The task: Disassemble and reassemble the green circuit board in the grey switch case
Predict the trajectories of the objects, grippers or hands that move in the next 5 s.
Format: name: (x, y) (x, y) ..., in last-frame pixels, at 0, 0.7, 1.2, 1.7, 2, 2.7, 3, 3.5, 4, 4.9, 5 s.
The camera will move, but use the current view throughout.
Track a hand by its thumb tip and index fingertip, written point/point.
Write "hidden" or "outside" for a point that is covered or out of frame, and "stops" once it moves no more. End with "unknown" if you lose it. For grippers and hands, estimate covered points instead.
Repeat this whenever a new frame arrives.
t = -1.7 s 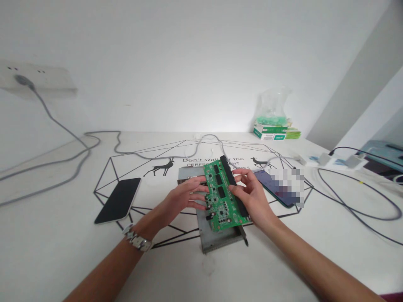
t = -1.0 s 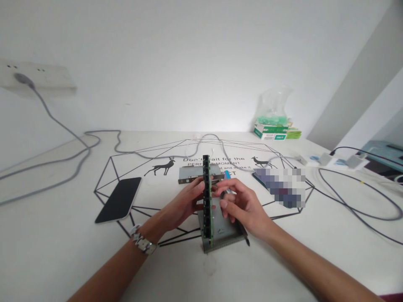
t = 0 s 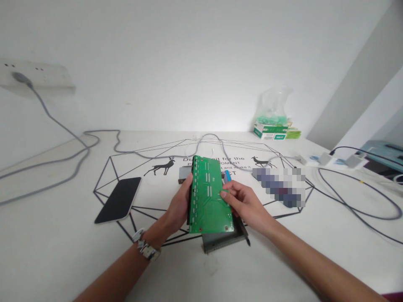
green circuit board: (209, 195) (218, 195) (200, 198) (201, 199) (212, 201) (219, 191) (200, 197) (206, 199) (220, 190) (203, 199) (209, 191)
left hand: (197, 173)/(218, 177) (209, 180)/(221, 180) (198, 173)/(219, 185) (196, 173)/(221, 180) (200, 172)/(221, 179) (192, 167)/(216, 175) (188, 169)/(214, 178) (191, 171)/(216, 175) (194, 169)/(213, 170) (210, 182)/(218, 172) (221, 201)/(217, 171)
right hand: (220, 192)/(223, 194) (226, 198)/(224, 191) (222, 194)/(219, 195) (216, 207)/(215, 205) (222, 197)/(230, 197) (226, 202)/(229, 195) (224, 198)/(225, 196) (215, 202)/(219, 200) (225, 192)/(240, 197) (217, 198)/(216, 194) (221, 193)/(220, 188)

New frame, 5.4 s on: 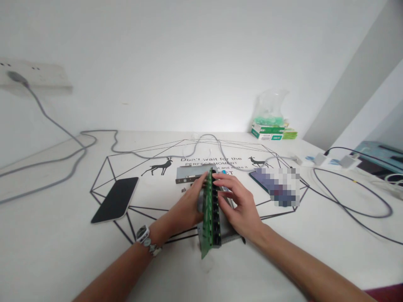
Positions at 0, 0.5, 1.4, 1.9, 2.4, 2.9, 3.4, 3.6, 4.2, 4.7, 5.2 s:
green circuit board: (211, 210) (205, 207) (210, 191) (209, 186) (205, 196) (214, 198) (221, 201) (218, 195) (209, 197) (200, 203) (213, 194)
left hand: (216, 210)/(214, 173) (210, 203)/(206, 172) (205, 196)/(201, 171) (193, 196)/(198, 172) (182, 185)/(194, 164) (186, 192)/(208, 170) (194, 194)/(215, 174) (191, 173)/(208, 172) (192, 171)/(214, 182) (193, 170)/(213, 182) (200, 176)/(201, 176)
right hand: (220, 196)/(213, 186) (216, 215)/(214, 176) (221, 186)/(229, 198) (221, 187)/(219, 191) (225, 198)/(224, 187) (215, 197)/(221, 190) (217, 202)/(224, 189) (227, 185)/(236, 179) (225, 202)/(234, 199) (221, 201)/(228, 200) (221, 190)/(229, 194)

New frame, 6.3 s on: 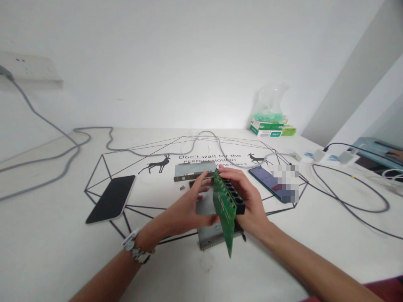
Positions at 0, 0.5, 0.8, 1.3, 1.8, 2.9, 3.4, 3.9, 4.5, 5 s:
green circuit board: (226, 207) (226, 210) (216, 202) (210, 190) (209, 183) (207, 179) (209, 199) (221, 196) (226, 198) (223, 193)
left hand: (220, 221)/(212, 170) (222, 217)/(216, 171) (209, 200)/(202, 159) (196, 191)/(193, 152) (196, 188)/(183, 148) (176, 171)/(192, 168) (183, 173)/(197, 164) (186, 188)/(214, 171) (188, 184)/(212, 170) (187, 166)/(202, 169)
right hand: (225, 193)/(220, 179) (227, 193)/(220, 181) (219, 194)/(218, 178) (220, 189)/(228, 197) (224, 182)/(230, 193) (220, 189)/(218, 185) (219, 193)/(219, 182) (217, 204)/(215, 185) (216, 207)/(218, 184) (220, 190)/(219, 178)

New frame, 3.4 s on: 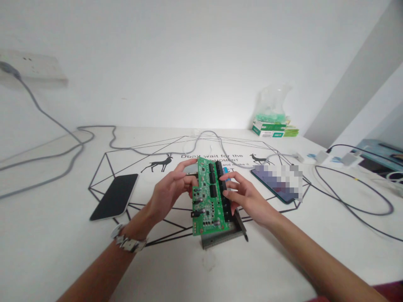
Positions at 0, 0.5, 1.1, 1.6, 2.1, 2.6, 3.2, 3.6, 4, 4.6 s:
green circuit board: (212, 198) (224, 196) (229, 197) (225, 193) (219, 192) (213, 192) (194, 197) (200, 199) (212, 191) (212, 194)
left hand: (187, 172)/(200, 163) (190, 186)/(217, 170) (192, 182)/(216, 169) (191, 165)/(205, 168) (196, 167)/(209, 177) (188, 161)/(212, 175) (185, 163)/(209, 173) (184, 165)/(214, 168) (191, 165)/(211, 166) (198, 168)/(219, 176)
right hand: (222, 192)/(222, 181) (220, 203)/(218, 185) (219, 206)/(221, 183) (223, 189)/(222, 177) (227, 186)/(230, 168) (227, 199)/(225, 171) (221, 202)/(217, 184) (216, 197)/(213, 189) (222, 189)/(226, 186) (225, 199)/(219, 188)

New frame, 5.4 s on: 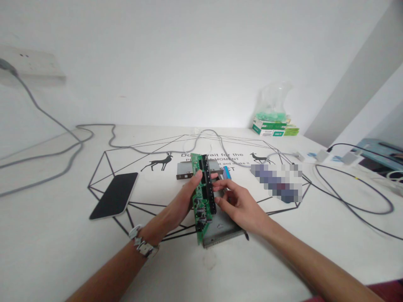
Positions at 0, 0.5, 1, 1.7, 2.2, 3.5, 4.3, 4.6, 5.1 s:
green circuit board: (202, 196) (206, 198) (220, 183) (197, 190) (218, 185) (228, 202) (216, 198) (215, 189) (212, 186)
left hand: (202, 170)/(219, 175) (200, 170)/(223, 176) (196, 163)/(209, 169) (186, 162)/(213, 177) (211, 175)/(203, 164) (223, 223)/(221, 172) (208, 195)/(199, 154) (200, 190)/(198, 150) (199, 187)/(187, 146)
right hand: (217, 199)/(213, 190) (217, 197)/(218, 193) (227, 186)/(234, 183) (222, 200)/(217, 187) (221, 194)/(225, 183) (227, 186)/(222, 174) (227, 193)/(219, 190) (225, 185)/(230, 189) (227, 181)/(230, 189)

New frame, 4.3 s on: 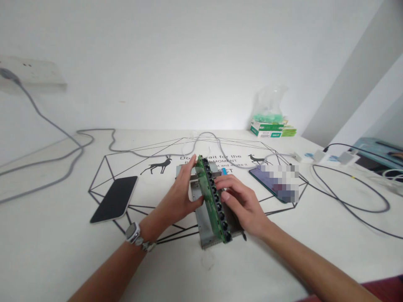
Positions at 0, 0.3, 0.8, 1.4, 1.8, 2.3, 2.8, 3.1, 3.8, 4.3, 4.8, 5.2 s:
green circuit board: (213, 200) (212, 191) (210, 189) (208, 181) (212, 187) (211, 198) (226, 200) (211, 197) (197, 196) (205, 197) (210, 203) (213, 210)
left hand: (206, 197)/(197, 157) (198, 192)/(196, 153) (197, 190)/(185, 150) (202, 190)/(198, 166) (191, 188)/(195, 163) (191, 189)/(201, 166) (194, 191)/(214, 173) (194, 169)/(203, 170) (191, 167)/(209, 176) (199, 171)/(206, 176) (201, 182)/(193, 171) (202, 189)/(197, 179)
right hand: (223, 194)/(216, 192) (222, 187)/(227, 191) (224, 183)/(227, 191) (223, 183)/(224, 183) (228, 188)/(223, 180) (218, 191)/(224, 185) (217, 200)/(223, 185) (221, 186)/(230, 176) (224, 203)/(214, 187) (219, 190)/(217, 189) (216, 192)/(217, 177) (220, 196)/(215, 185)

